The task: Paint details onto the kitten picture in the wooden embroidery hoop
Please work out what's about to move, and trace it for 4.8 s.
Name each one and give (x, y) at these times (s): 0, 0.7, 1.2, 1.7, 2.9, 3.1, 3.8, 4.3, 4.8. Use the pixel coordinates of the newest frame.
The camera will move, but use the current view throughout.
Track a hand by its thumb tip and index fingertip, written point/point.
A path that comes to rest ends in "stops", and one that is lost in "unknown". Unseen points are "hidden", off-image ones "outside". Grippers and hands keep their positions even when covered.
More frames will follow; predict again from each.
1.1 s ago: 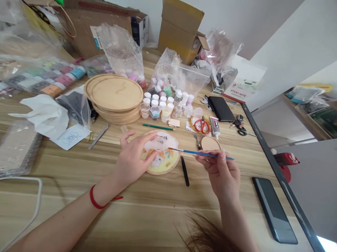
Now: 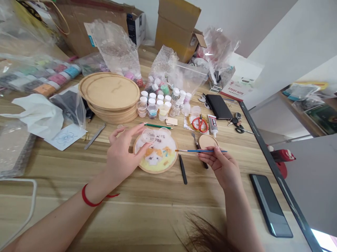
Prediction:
blue paintbrush: (200, 151) (199, 152) (200, 152) (201, 151) (201, 152) (201, 151) (183, 152) (202, 152) (200, 154)
small clear plastic cup with hinged lid: (148, 136) (148, 137) (148, 137) (149, 137) (149, 137) (154, 142) (159, 148) (149, 137) (149, 137)
left hand: (149, 141)/(145, 125) (150, 141)/(146, 125) (150, 141)/(147, 125) (150, 141)/(147, 125) (150, 141)/(146, 126) (154, 147)/(154, 133) (158, 151)/(159, 140) (150, 141)/(146, 127) (150, 141)/(146, 127)
right hand: (215, 146)/(207, 149) (212, 148)/(206, 149) (212, 148)/(206, 149) (214, 147)/(208, 149) (215, 148)/(209, 149) (220, 147)/(211, 149) (199, 147)/(190, 152) (216, 148)/(209, 150) (213, 150)/(207, 152)

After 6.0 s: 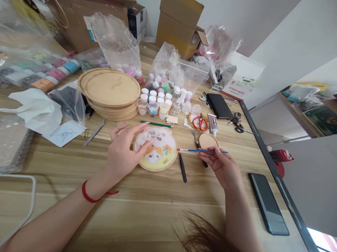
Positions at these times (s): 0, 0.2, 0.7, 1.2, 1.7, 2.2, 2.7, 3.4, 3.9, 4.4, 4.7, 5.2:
blue paintbrush: (202, 151) (201, 151) (201, 151) (202, 151) (200, 153) (200, 153) (200, 154) (201, 153) (200, 154) (203, 149) (196, 132) (166, 123)
small clear plastic cup with hinged lid: (150, 134) (149, 134) (150, 134) (150, 134) (150, 134) (150, 134) (150, 134) (149, 134) (148, 134) (147, 132) (145, 130) (138, 124)
left hand: (151, 140)/(147, 125) (151, 140)/(147, 125) (151, 140)/(147, 125) (150, 139)/(147, 125) (150, 140)/(147, 125) (150, 140)/(147, 125) (150, 140)/(147, 126) (151, 139)/(146, 125) (149, 138)/(146, 124) (149, 137)/(144, 123) (147, 136)/(140, 118) (139, 129)/(132, 113)
right hand: (215, 148)/(209, 150) (214, 148)/(208, 150) (215, 148)/(209, 150) (215, 148)/(209, 150) (213, 149)/(208, 152) (212, 149)/(209, 153) (211, 149)/(207, 152) (214, 149)/(209, 153) (213, 149)/(208, 154) (219, 145)/(213, 149) (220, 128)/(207, 133) (168, 122)/(163, 124)

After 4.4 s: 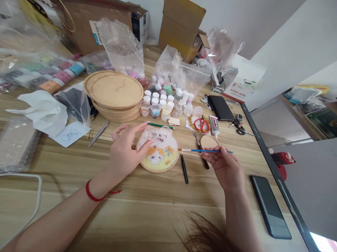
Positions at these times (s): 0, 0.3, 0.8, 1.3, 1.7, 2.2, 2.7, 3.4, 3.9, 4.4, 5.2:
blue paintbrush: (205, 150) (199, 134) (170, 125) (166, 125) (196, 152) (195, 162) (194, 163) (196, 162) (198, 160) (199, 160) (203, 158)
small clear plastic cup with hinged lid: (150, 134) (148, 132) (142, 125) (140, 125) (136, 122) (137, 123) stops
left hand: (152, 139)/(148, 125) (150, 137)/(144, 120) (143, 131)/(137, 115) (142, 131)/(134, 115) (139, 128)/(130, 111) (141, 129)/(132, 113) stops
right hand: (221, 147)/(215, 151) (222, 131)/(209, 135) (173, 125)/(167, 126) (181, 115)/(174, 125) (212, 148)/(204, 149) (208, 156)/(203, 161) (207, 156)/(202, 161) (209, 156)/(204, 160) (212, 156)/(205, 159) (212, 156)/(206, 159) (216, 155)/(210, 158)

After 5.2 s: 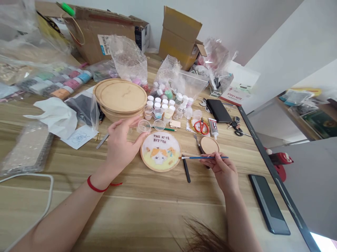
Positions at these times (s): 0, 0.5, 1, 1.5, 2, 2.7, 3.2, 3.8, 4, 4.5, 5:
blue paintbrush: (203, 157) (201, 143) (180, 140) (188, 138) (189, 157) (187, 159) (187, 158) (187, 158) (186, 158) (187, 158) (195, 148)
small clear plastic cup with hinged lid: (144, 127) (154, 135) (155, 136) (150, 132) (146, 129) (146, 129) (146, 129) (146, 129) (146, 129) (146, 129) (150, 133)
left hand: (147, 132)/(140, 118) (156, 140)/(153, 126) (155, 141)/(157, 129) (153, 138)/(150, 124) (149, 135)/(144, 120) (149, 134)/(145, 120) (150, 135)/(145, 120) (150, 134)/(145, 121) (150, 134)/(145, 121) (149, 134)/(146, 121) (152, 137)/(149, 122)
right hand: (215, 154)/(210, 157) (220, 140)/(210, 143) (181, 141)/(178, 140) (202, 134)/(195, 138) (202, 153)/(197, 157) (198, 154)/(194, 157) (199, 155)/(194, 158) (198, 154)/(193, 157) (198, 154)/(193, 157) (199, 154)/(194, 157) (211, 145)/(204, 147)

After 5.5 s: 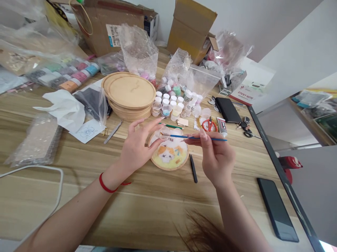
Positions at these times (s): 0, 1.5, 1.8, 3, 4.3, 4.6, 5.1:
blue paintbrush: (194, 137) (193, 160) (194, 160) (198, 162) (195, 161) (197, 161) (207, 153)
small clear plastic cup with hinged lid: (162, 134) (156, 126) stops
left hand: (164, 138)/(163, 119) (159, 131)/(154, 113) (160, 132)/(154, 113) stops
right hand: (201, 134)/(195, 136) (206, 155)/(200, 158) (207, 156)/(201, 159) (211, 157)/(206, 160) (208, 156)/(202, 160) (210, 157)/(204, 159) (225, 149)/(216, 152)

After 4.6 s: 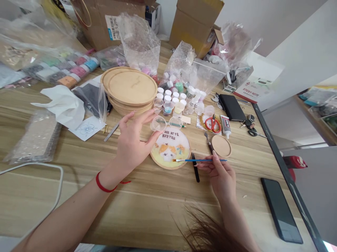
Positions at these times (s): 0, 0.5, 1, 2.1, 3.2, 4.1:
blue paintbrush: (200, 160) (211, 152) (199, 129) (206, 135) (198, 137) (199, 136)
small clear plastic cup with hinged lid: (158, 124) (159, 126) (164, 129) (156, 122) stops
left hand: (161, 129)/(156, 112) (162, 130)/(157, 112) (165, 135)/(162, 115) (158, 128)/(150, 110) (159, 129)/(152, 111) (160, 129)/(153, 112)
right hand: (213, 156)/(207, 158) (230, 148)/(220, 151) (206, 128)/(196, 128) (215, 120)/(209, 132) (202, 125)/(198, 135) (203, 125)/(197, 135)

